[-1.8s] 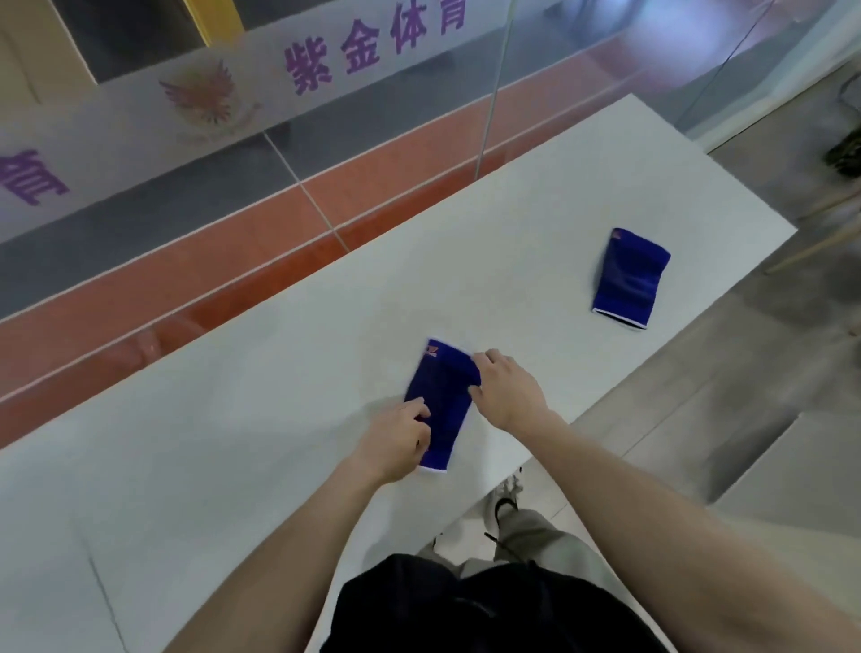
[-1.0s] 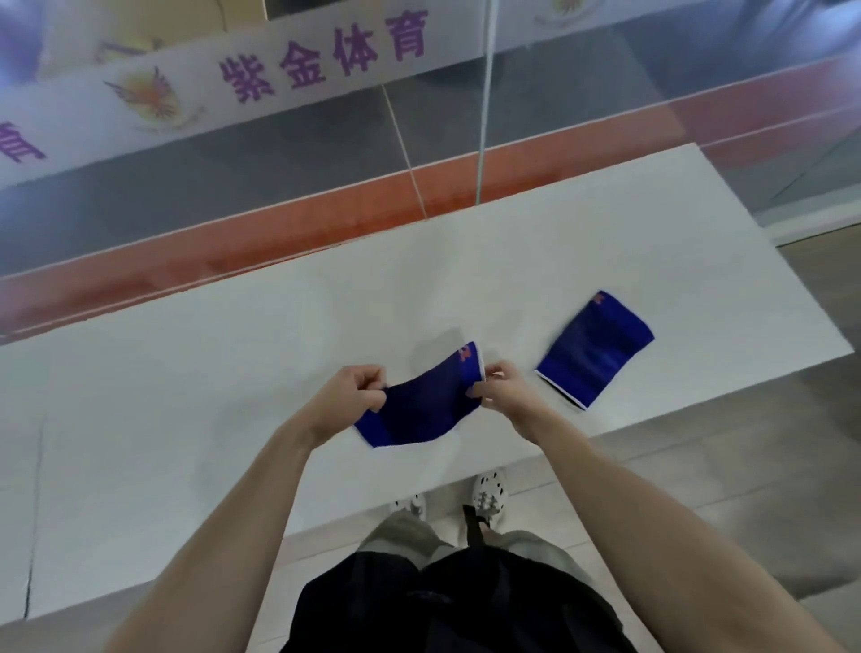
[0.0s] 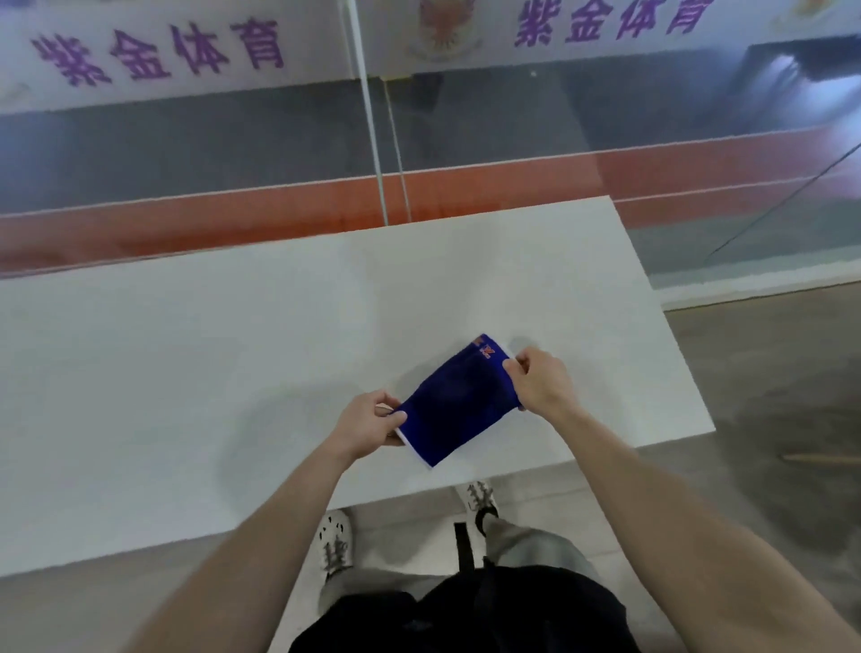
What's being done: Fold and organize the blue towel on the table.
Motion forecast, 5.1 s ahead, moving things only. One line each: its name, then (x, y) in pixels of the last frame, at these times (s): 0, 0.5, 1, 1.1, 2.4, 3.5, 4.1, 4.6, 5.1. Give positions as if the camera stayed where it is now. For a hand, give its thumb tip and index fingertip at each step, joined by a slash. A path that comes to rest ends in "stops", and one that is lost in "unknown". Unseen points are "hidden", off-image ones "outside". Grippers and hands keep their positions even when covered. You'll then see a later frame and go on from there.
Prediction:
blue towel with white trim: (456, 400) (457, 396) (459, 392) (458, 392) (434, 372) (403, 388) (389, 394) (376, 396) (326, 347)
left hand: (399, 416)/(399, 414) (395, 422)/(396, 419) (419, 411)/(388, 395) (424, 414)/(396, 401) (400, 399)/(413, 395) (367, 374)/(368, 388) (352, 373)/(357, 383) (350, 393)/(338, 386) (301, 328)/(315, 339)
right hand: (513, 361)/(516, 375) (498, 352)/(507, 358) (492, 367)/(508, 349) (489, 375)/(509, 349) (451, 350)/(469, 348) (426, 385)/(430, 359) (400, 380)/(410, 378) (382, 382)/(392, 370) (342, 370)/(349, 360)

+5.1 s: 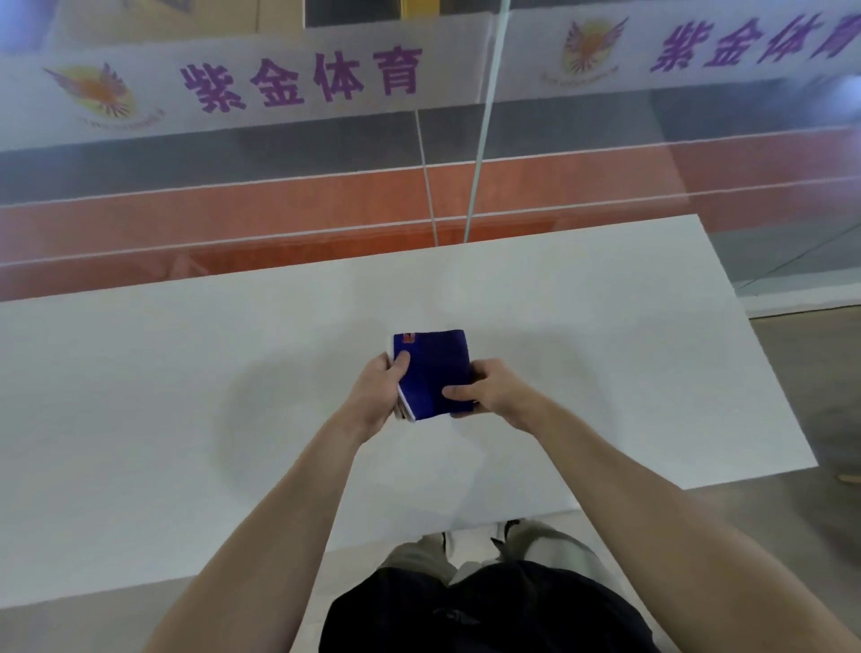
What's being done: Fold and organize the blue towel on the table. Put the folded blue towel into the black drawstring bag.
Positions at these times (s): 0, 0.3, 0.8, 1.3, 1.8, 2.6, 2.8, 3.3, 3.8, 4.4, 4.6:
blue towel with white trim: (433, 373) (442, 383) (329, 484) (12, 569) outside outside outside outside outside stops
left hand: (404, 352)/(414, 362) (416, 404)/(394, 355) (294, 500)/(308, 477) outside outside outside outside outside outside outside outside
right hand: (446, 396)/(447, 383) (452, 404)/(460, 395) (431, 487)/(437, 460) (146, 541)/(165, 497) outside outside outside outside outside outside outside

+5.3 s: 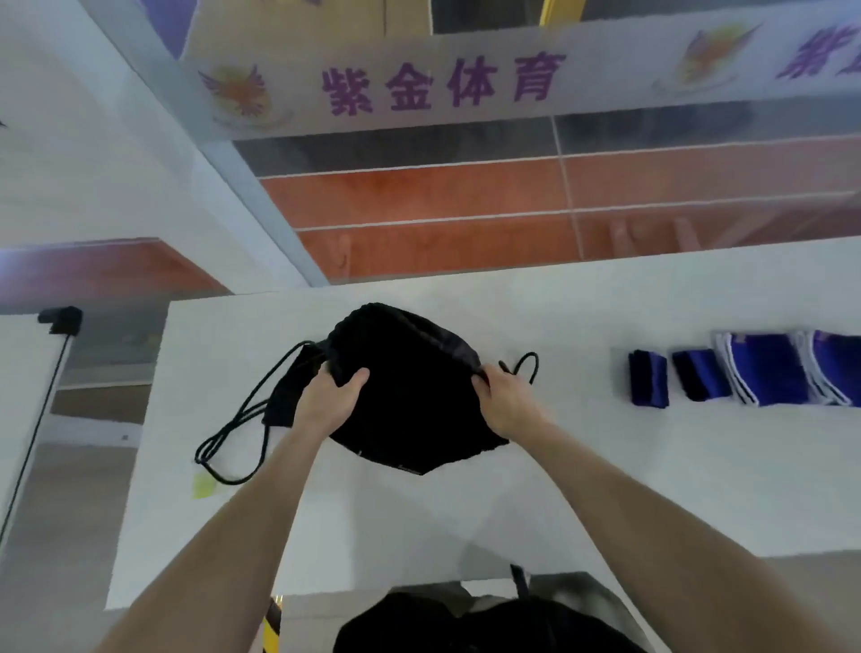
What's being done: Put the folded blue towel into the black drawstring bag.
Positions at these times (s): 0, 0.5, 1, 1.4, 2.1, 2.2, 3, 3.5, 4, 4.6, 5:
folded blue towel with white trim: (764, 368) (764, 368) (764, 368) (764, 368) (764, 368) (764, 368) (764, 368) (764, 368) (764, 368) (764, 368) (741, 375)
small folded blue cloth: (648, 378) (648, 378) (651, 381) (626, 400) (581, 345) (551, 377) (500, 426) (500, 437) (511, 444) (500, 440) (493, 436)
small folded blue cloth: (701, 374) (701, 374) (689, 372) (693, 433) (715, 439) (653, 449) (573, 437) (558, 444) (571, 456) hidden hidden
black drawstring bag: (401, 390) (531, 400) (539, 404) stops
left hand: (367, 367)/(344, 366) (537, 340)/(511, 326) (660, 354)/(649, 333) (639, 406)/(618, 366) (601, 328)/(586, 311) (573, 364)/(562, 350) (523, 432)/(523, 408) (510, 441)/(513, 419) (532, 430)/(529, 416) (726, 370)/(714, 349) (735, 379)/(721, 334)
right hand: (477, 376)/(480, 382) (661, 417)/(644, 452) (682, 387)/(702, 383) (682, 449)/(702, 455) (729, 456)/(716, 436) (674, 461)/(652, 440) (589, 441)/(589, 439) (565, 444)/(583, 447) (590, 442)/(593, 435) (854, 428)/(848, 438) (818, 393)/(858, 400)

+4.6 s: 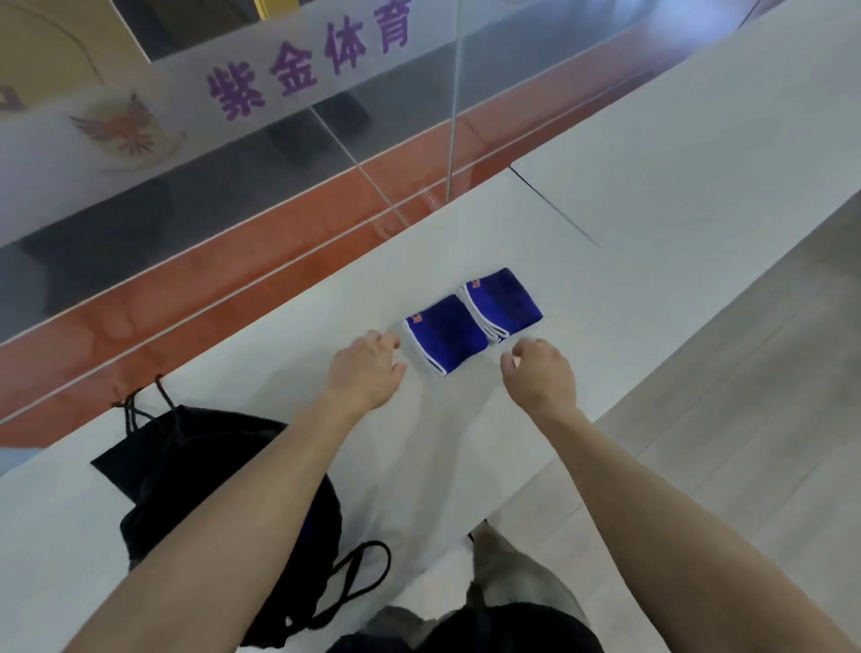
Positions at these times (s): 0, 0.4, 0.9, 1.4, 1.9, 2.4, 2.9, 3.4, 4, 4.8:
blue towel with white trim: (502, 303) (496, 303) (461, 325) (428, 360) (427, 362) (375, 367) (255, 511) (204, 503) (192, 533) (210, 512)
folded blue towel with white trim: (445, 334) (450, 341) (414, 377) (426, 393) (431, 397) (383, 410) (267, 550) hidden hidden hidden
small folded blue cloth: hidden hidden hidden hidden hidden (295, 520) hidden hidden hidden (284, 480)
black drawstring bag: (215, 512) (215, 512) (215, 512) (215, 512) (215, 512) (215, 512) (238, 529) (222, 541) (198, 551) (226, 535)
left hand: (403, 360)/(394, 343) (443, 349)/(421, 313) (402, 355)/(400, 358) (402, 338)/(413, 353) (425, 373)/(407, 366) (351, 365)/(354, 365) (188, 484)/(171, 473) (149, 479)/(149, 500) (144, 503)/(114, 484) (209, 545)/(239, 486)
right hand: (512, 354)/(519, 362) (500, 328)/(533, 316) (482, 337)/(480, 325) (448, 367)/(454, 360) (443, 364)/(455, 361) (386, 366)/(387, 352) (283, 499)/(282, 485) (215, 475)/(233, 480) (200, 523)/(228, 467) (246, 583)/(266, 499)

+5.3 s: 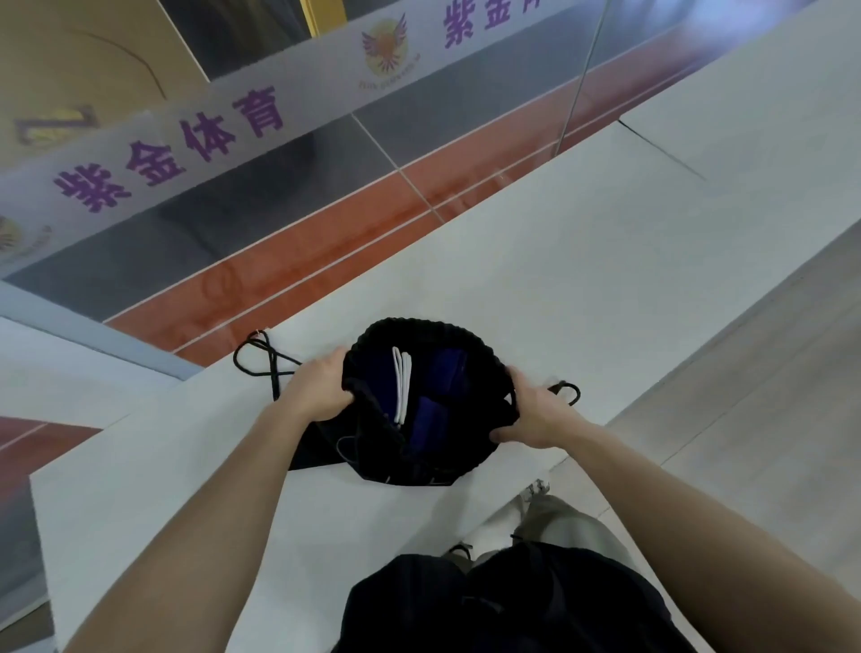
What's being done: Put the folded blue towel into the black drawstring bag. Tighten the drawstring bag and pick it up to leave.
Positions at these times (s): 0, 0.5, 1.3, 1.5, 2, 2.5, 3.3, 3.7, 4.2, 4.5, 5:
black drawstring bag: (417, 404) (437, 359) (495, 309) (495, 309) (500, 316) (506, 288) (502, 273) (526, 287) (543, 292) (744, 291) outside
left hand: (344, 395)/(347, 361) (361, 286)/(374, 302) (404, 363)/(369, 326) (432, 281)/(383, 252) (422, 273)/(424, 278) (402, 182)/(390, 216) (482, 233)/(436, 209) (504, 237)/(493, 211) (581, 205)/(562, 200) outside outside
right hand: (491, 437)/(503, 377) (546, 300)/(566, 327) (592, 288)/(594, 270) (579, 277)/(579, 279) (563, 252)/(567, 262) (548, 174)/(582, 189) (619, 221)/(650, 235) (639, 293)/(676, 310) (748, 354)/(778, 372) outside outside

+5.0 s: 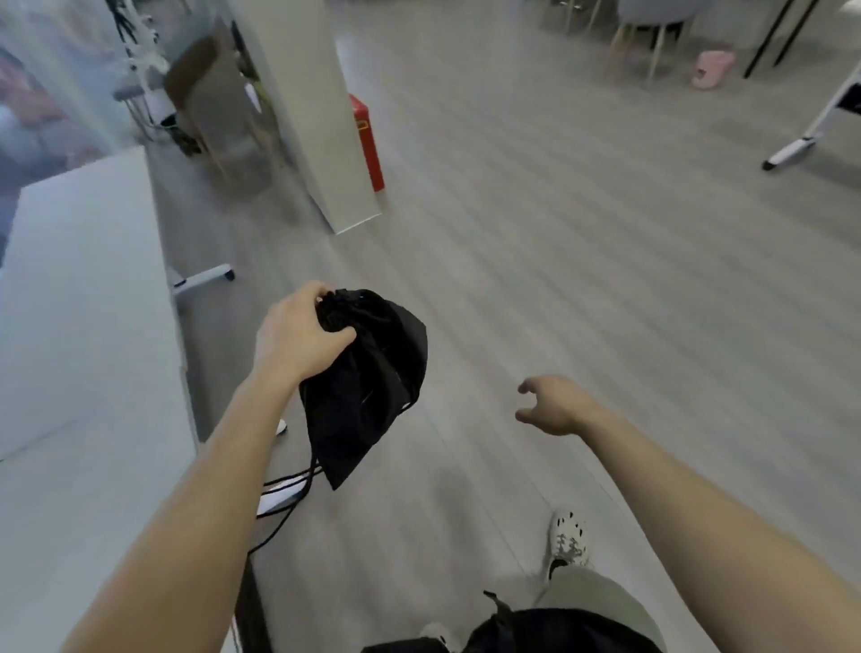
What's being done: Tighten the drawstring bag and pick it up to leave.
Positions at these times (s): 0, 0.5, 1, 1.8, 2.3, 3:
black drawstring bag: (363, 377) (608, 292) (753, 186) outside outside outside
left hand: (351, 329)/(340, 303) (631, 263)/(602, 245) (770, 162)/(758, 148) outside outside outside
right hand: (519, 412)/(524, 388) (757, 317)/(755, 300) outside outside outside outside

